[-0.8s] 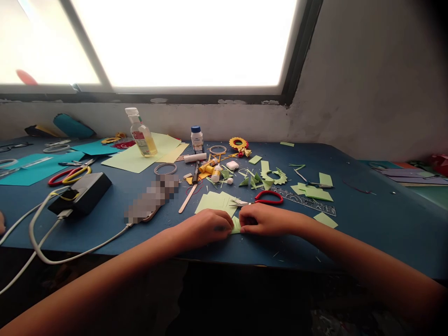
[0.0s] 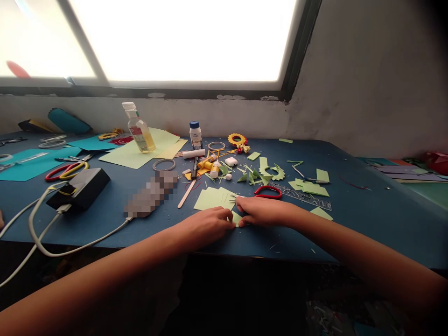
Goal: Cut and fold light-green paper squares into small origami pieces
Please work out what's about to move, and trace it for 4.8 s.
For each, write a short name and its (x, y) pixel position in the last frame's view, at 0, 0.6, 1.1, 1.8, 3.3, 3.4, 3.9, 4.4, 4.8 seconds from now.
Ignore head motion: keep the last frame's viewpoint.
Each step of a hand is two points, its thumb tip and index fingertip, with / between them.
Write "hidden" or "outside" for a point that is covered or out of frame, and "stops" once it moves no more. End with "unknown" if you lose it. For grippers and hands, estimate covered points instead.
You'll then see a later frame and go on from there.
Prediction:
small folded light-green paper piece: (237, 219) (236, 219) (236, 221) (237, 221) (236, 239) (236, 239) (237, 238) (237, 239) (235, 224)
left hand: (226, 227)/(235, 233) (215, 235)/(228, 240) (231, 224)/(235, 226) (232, 219)/(232, 221) (226, 235)/(230, 238) (226, 236)/(230, 233) (227, 238)/(229, 231) (230, 236)/(236, 239) (228, 217)/(232, 220)
right hand: (240, 226)/(241, 217) (248, 223)/(245, 229) (244, 224)/(239, 225) (239, 218)/(239, 218) (246, 237)/(245, 236) (246, 237)/(244, 234) (247, 239)/(247, 236) (247, 236)/(241, 238) (243, 219)/(237, 219)

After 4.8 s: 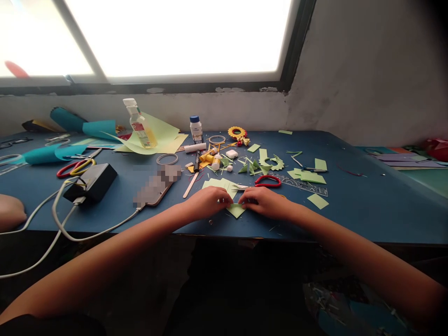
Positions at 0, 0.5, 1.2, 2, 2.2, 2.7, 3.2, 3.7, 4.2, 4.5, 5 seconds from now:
small folded light-green paper piece: (236, 210) (236, 209) (236, 210) (236, 211) (239, 204) (246, 195) (244, 182) (246, 178) (248, 177) (245, 182) (242, 175)
left hand: (229, 204)/(233, 207) (233, 204)/(236, 206) (227, 212)/(230, 209) (233, 209)/(233, 208) (241, 204)/(238, 204) (249, 198)/(245, 191) (247, 186)/(244, 181) (245, 181)/(244, 179) (246, 180)/(246, 177) (248, 184)/(246, 184) (240, 176)/(239, 174)
right hand: (243, 206)/(238, 206) (242, 205)/(239, 206) (247, 211)/(237, 210) (240, 209)/(239, 208) (242, 201)/(242, 200) (243, 193)/(246, 190) (247, 185)/(243, 181) (245, 182)/(242, 179) (248, 180)/(243, 178) (246, 184)/(242, 185) (249, 181)/(242, 172)

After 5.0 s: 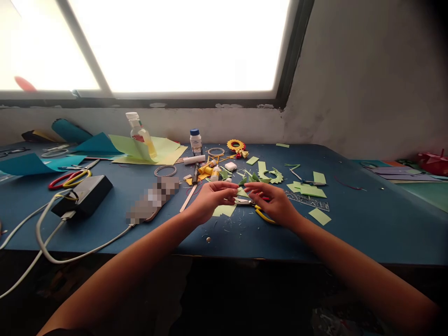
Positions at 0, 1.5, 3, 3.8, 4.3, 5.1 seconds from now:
small folded light-green paper piece: (242, 189) (243, 195) (246, 194) (243, 195) (248, 179) (250, 180)
left hand: (240, 191)/(239, 188) (246, 198)/(244, 202) (247, 194)/(249, 196) (248, 202)/(244, 194) (246, 183)/(244, 183) (219, 203)/(218, 191)
right hand: (249, 196)/(242, 187) (244, 201)/(242, 198) (248, 192)/(249, 193) (246, 197)/(246, 192) (251, 182)/(250, 178) (256, 179)/(252, 174)

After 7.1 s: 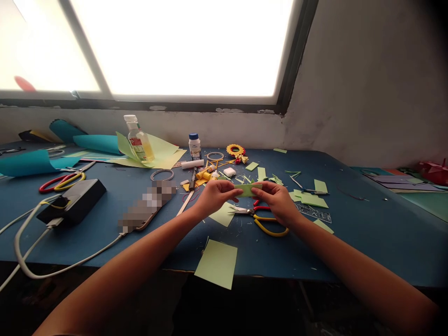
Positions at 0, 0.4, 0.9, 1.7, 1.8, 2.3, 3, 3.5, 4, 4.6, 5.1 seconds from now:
light-green paper square, folded over: (245, 190) (246, 189) (246, 190) (245, 191) (245, 191) (244, 200) (248, 188) (246, 186) (261, 172) (253, 182) (247, 191)
flat light-green paper square: (217, 264) (217, 264) (217, 264) (217, 264) (217, 264) (217, 264) (217, 264) (217, 264) (217, 264) (215, 246) (218, 220)
left hand: (245, 192)/(240, 194) (245, 192)/(240, 193) (248, 195)/(246, 195) (249, 198)/(246, 196) (249, 199)/(246, 197) (250, 213)/(248, 209) (252, 200)/(243, 186) (253, 199)/(243, 181) (230, 264)/(241, 235) (227, 260)/(229, 239) (247, 199)/(245, 193)
right hand: (253, 190)/(250, 187) (252, 191)/(250, 185) (251, 192)/(249, 188) (251, 192)/(249, 188) (251, 193)/(248, 188) (249, 197)/(246, 193) (248, 197)/(247, 198) (249, 195)/(248, 196) (265, 177)/(267, 177) (256, 187)/(257, 190) (250, 195)/(249, 199)

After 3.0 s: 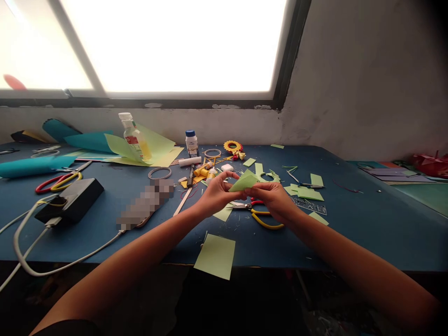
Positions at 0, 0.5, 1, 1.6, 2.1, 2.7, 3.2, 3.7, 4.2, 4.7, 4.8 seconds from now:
light-green paper square, folded over: (244, 182) (243, 181) (257, 166) (249, 176) (243, 185) (242, 189) (246, 188) (241, 192) (239, 183) (232, 167) (230, 165)
flat light-green paper square: (216, 256) (216, 256) (216, 256) (213, 239) (216, 214) stops
scissors with red and yellow handles: (254, 208) (254, 208) (254, 208) (254, 208) (254, 208) (254, 208) (254, 208) (254, 207) (253, 207) (254, 199) (256, 194)
left hand: (249, 193)/(239, 180) (249, 192)/(239, 176) (228, 255)/(239, 228) (225, 252)/(227, 232) (243, 193)/(241, 188) (243, 194)/(241, 191) (246, 189)/(244, 195) (244, 191)/(247, 183) (239, 183)/(237, 176) (230, 179)/(232, 177) (232, 179)/(232, 174)
right hand: (245, 191)/(243, 192) (245, 188)/(245, 190) (261, 170)/(263, 171) (252, 181)/(253, 184) (246, 189)/(246, 193) (252, 182)/(253, 184) (251, 191)/(252, 192) (263, 218)/(264, 211) (260, 215)/(258, 205) (260, 206)/(260, 203) (261, 201)/(258, 196)

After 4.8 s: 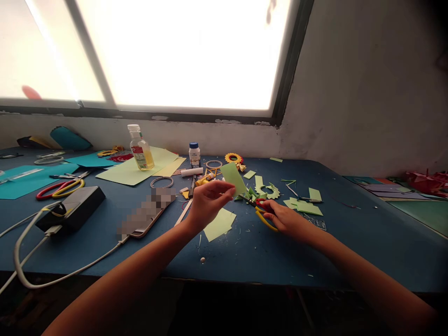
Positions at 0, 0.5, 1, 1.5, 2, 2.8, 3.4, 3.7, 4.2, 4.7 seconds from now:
light-green paper square, folded over: (234, 179) (227, 176) (222, 176) (224, 175) (226, 177) (227, 179) stops
scissors with red and yellow handles: (257, 207) (257, 197) (278, 190) (251, 201) (248, 210) stops
left hand: (235, 193)/(235, 188) (233, 190)/(231, 173) (230, 188)/(227, 172) (233, 189)/(227, 172) (235, 192)/(229, 173) (238, 193)/(232, 175) stops
right hand: (262, 215)/(259, 210) (250, 207)/(249, 207) (265, 198)/(268, 200) (251, 211)/(244, 217) (246, 222)/(240, 223) stops

